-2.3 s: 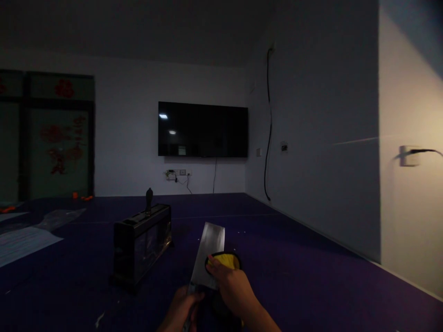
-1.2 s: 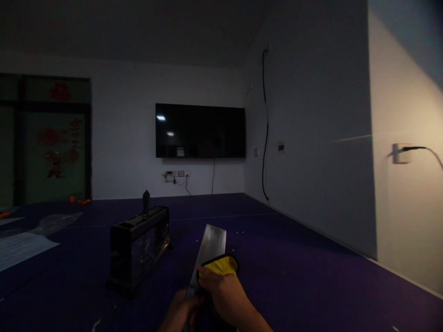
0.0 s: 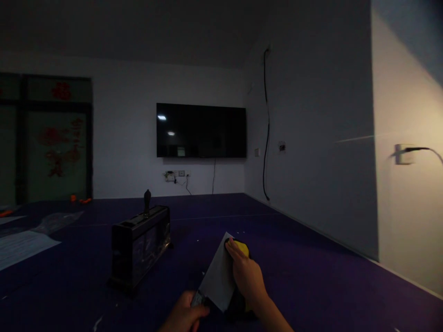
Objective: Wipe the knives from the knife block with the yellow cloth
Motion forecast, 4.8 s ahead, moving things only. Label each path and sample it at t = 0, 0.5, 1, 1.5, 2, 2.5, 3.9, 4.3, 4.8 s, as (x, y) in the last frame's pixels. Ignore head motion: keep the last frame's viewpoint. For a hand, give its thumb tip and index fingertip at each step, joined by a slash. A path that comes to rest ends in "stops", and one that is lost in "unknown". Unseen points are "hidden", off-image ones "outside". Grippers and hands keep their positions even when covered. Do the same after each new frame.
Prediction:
steel cleaver: (217, 277) (215, 275) (217, 253) (214, 271) (214, 274) (217, 254) (220, 281) (217, 277) (220, 282)
yellow cloth with black trim: (240, 255) (239, 257) (230, 271) (232, 265) (233, 263) (228, 269) (246, 256) (240, 257) (246, 255)
left hand: (208, 309)/(205, 309) (207, 304)/(204, 306) (209, 300)/(203, 311) (209, 304)/(205, 311) (210, 303)/(205, 305) (209, 300)/(205, 312) (207, 311)/(205, 303) (209, 306)/(206, 304) (210, 312)/(207, 307)
right hand: (238, 262)/(225, 245) (237, 264)/(225, 249) (212, 293)/(194, 285) (219, 282)/(203, 268) (221, 278)/(206, 263) (213, 294)/(196, 287) (241, 260)/(228, 239) (236, 265)/(222, 248) (243, 259)/(230, 241)

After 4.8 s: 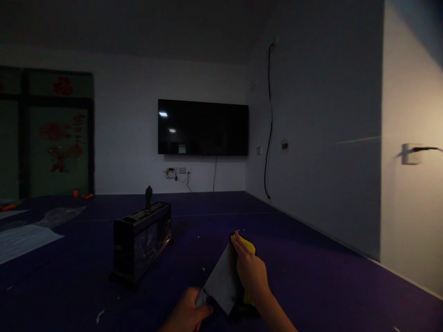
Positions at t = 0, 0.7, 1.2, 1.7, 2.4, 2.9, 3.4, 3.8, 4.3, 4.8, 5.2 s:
steel cleaver: (221, 279) (221, 277) (219, 271) (217, 269) (213, 266) (208, 261) (199, 256) (202, 255) (211, 251) (214, 251) (212, 269)
yellow cloth with black trim: (247, 253) (248, 252) (247, 253) (247, 253) (245, 255) (237, 260) (232, 267) (230, 268) (231, 268) (233, 265) (236, 261)
left hand: (210, 308)/(208, 302) (213, 305)/(208, 302) (210, 299)/(205, 298) (208, 298)/(204, 297) (203, 296)/(201, 295) (203, 288)/(200, 295) (199, 281)/(196, 296) (200, 281)/(198, 295) (207, 289)/(204, 301) (207, 296)/(206, 302) (212, 295)/(206, 300)
right hand: (244, 256)/(231, 238) (245, 256)/(232, 236) (245, 257)/(232, 238) (245, 258)/(233, 239) (242, 260)/(229, 243) (229, 270)/(214, 255) (219, 284)/(201, 269) (215, 288)/(196, 275) (214, 290)/(193, 274) (219, 283)/(200, 264) (224, 278)/(207, 257)

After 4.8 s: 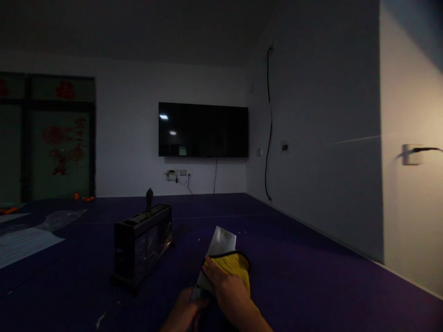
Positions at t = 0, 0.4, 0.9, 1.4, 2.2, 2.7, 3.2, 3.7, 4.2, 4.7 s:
steel cleaver: (215, 254) (213, 272) (218, 275) (222, 280) (217, 270) (205, 257) (191, 242) (202, 243) (181, 196) (141, 187)
yellow cloth with black trim: (234, 268) (236, 264) (242, 258) (248, 253) (245, 255) (233, 265) (238, 271) (229, 276) (224, 279) (225, 282)
left hand: (208, 299)/(207, 306) (213, 299)/(207, 304) (211, 305)/(208, 300) (210, 310)/(208, 304) (208, 300)/(204, 300) (204, 285)/(200, 299) (186, 277)/(184, 281) (187, 281)/(182, 267) (167, 206)/(161, 205) (151, 164)/(124, 174)
right hand: (220, 286)/(201, 267) (225, 281)/(207, 259) (234, 267)/(219, 247) (243, 258)/(230, 239) (242, 263)/(228, 243) (221, 285)/(203, 274) (225, 290)/(219, 294) (209, 302)/(197, 288) (212, 282)/(205, 273) (212, 284)/(212, 289)

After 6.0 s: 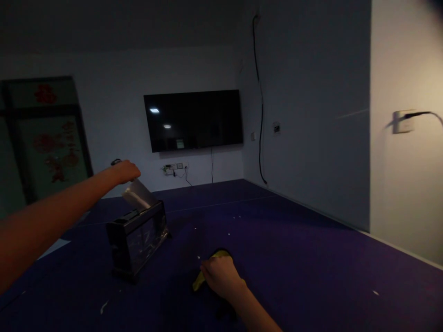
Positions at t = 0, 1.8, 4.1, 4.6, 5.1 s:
steel cleaver: (138, 194) (152, 196) stops
yellow cloth with black trim: (215, 263) (219, 265) (214, 273) stops
black-handled honing steel: hidden (135, 186) (202, 251) (203, 248) (206, 246)
left hand: (132, 172)/(132, 176) (142, 176)/(136, 180) (206, 280)/(211, 286) (205, 279)/(210, 282) (208, 282)/(212, 279)
right hand: (204, 268)/(207, 273) (204, 286)/(202, 279) (206, 256)/(206, 258) (202, 261)/(203, 267) (203, 263)/(205, 268)

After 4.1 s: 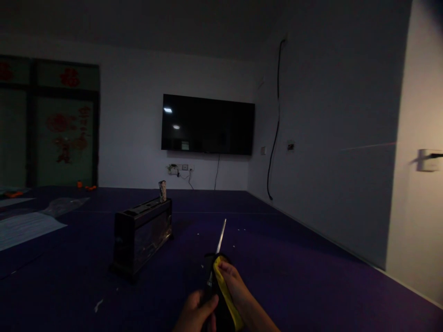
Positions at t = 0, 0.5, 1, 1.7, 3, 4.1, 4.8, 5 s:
yellow cloth with black trim: (222, 288) (222, 287) (220, 287) (220, 286) (223, 290) (230, 292) (237, 288) (239, 285)
black-handled honing steel: (215, 260) (215, 257) (217, 256) (218, 256) (219, 258) (224, 260) (228, 267) (229, 267)
left hand: (216, 293)/(216, 301) (213, 293)/(214, 297) (216, 297)/(215, 294) (217, 295)/(215, 297) (215, 297)/(214, 293) (217, 301)/(216, 298) (222, 308)/(220, 309) (222, 309)/(218, 309)
right hand: (216, 266)/(213, 268) (211, 272)/(210, 279) (212, 274)/(211, 279) (211, 276)/(209, 278) (213, 277)/(211, 274) (218, 273)/(218, 271) (229, 262)/(229, 259) (233, 259)/(233, 257)

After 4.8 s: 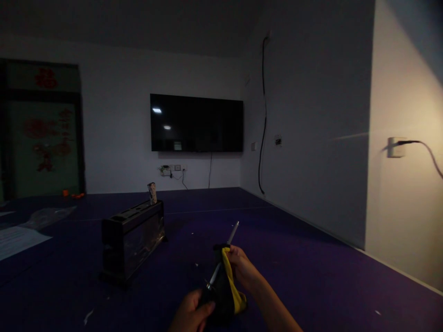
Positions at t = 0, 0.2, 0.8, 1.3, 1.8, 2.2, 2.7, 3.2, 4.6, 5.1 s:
black-handled honing steel: (220, 263) (222, 263) (221, 265) (219, 256) (218, 254) (219, 254) (221, 258) (221, 261) (224, 264) (224, 265)
left hand: (215, 303)/(214, 304) (215, 304)/(213, 305) (215, 308)/(213, 305) (213, 303)/(210, 297) (213, 300)/(212, 294) (212, 299)/(209, 294) (215, 300)/(215, 296) (216, 302)/(216, 300) (218, 305)/(215, 305) (219, 307)/(215, 308)
right hand: (221, 258)/(221, 255) (225, 254)/(226, 252) (223, 259)/(223, 256) (214, 267)/(211, 266) (211, 264)/(210, 265) (212, 265)/(210, 265) (215, 263)/(215, 261) (219, 262)/(219, 260) (227, 256)/(228, 252) (226, 255)/(226, 253)

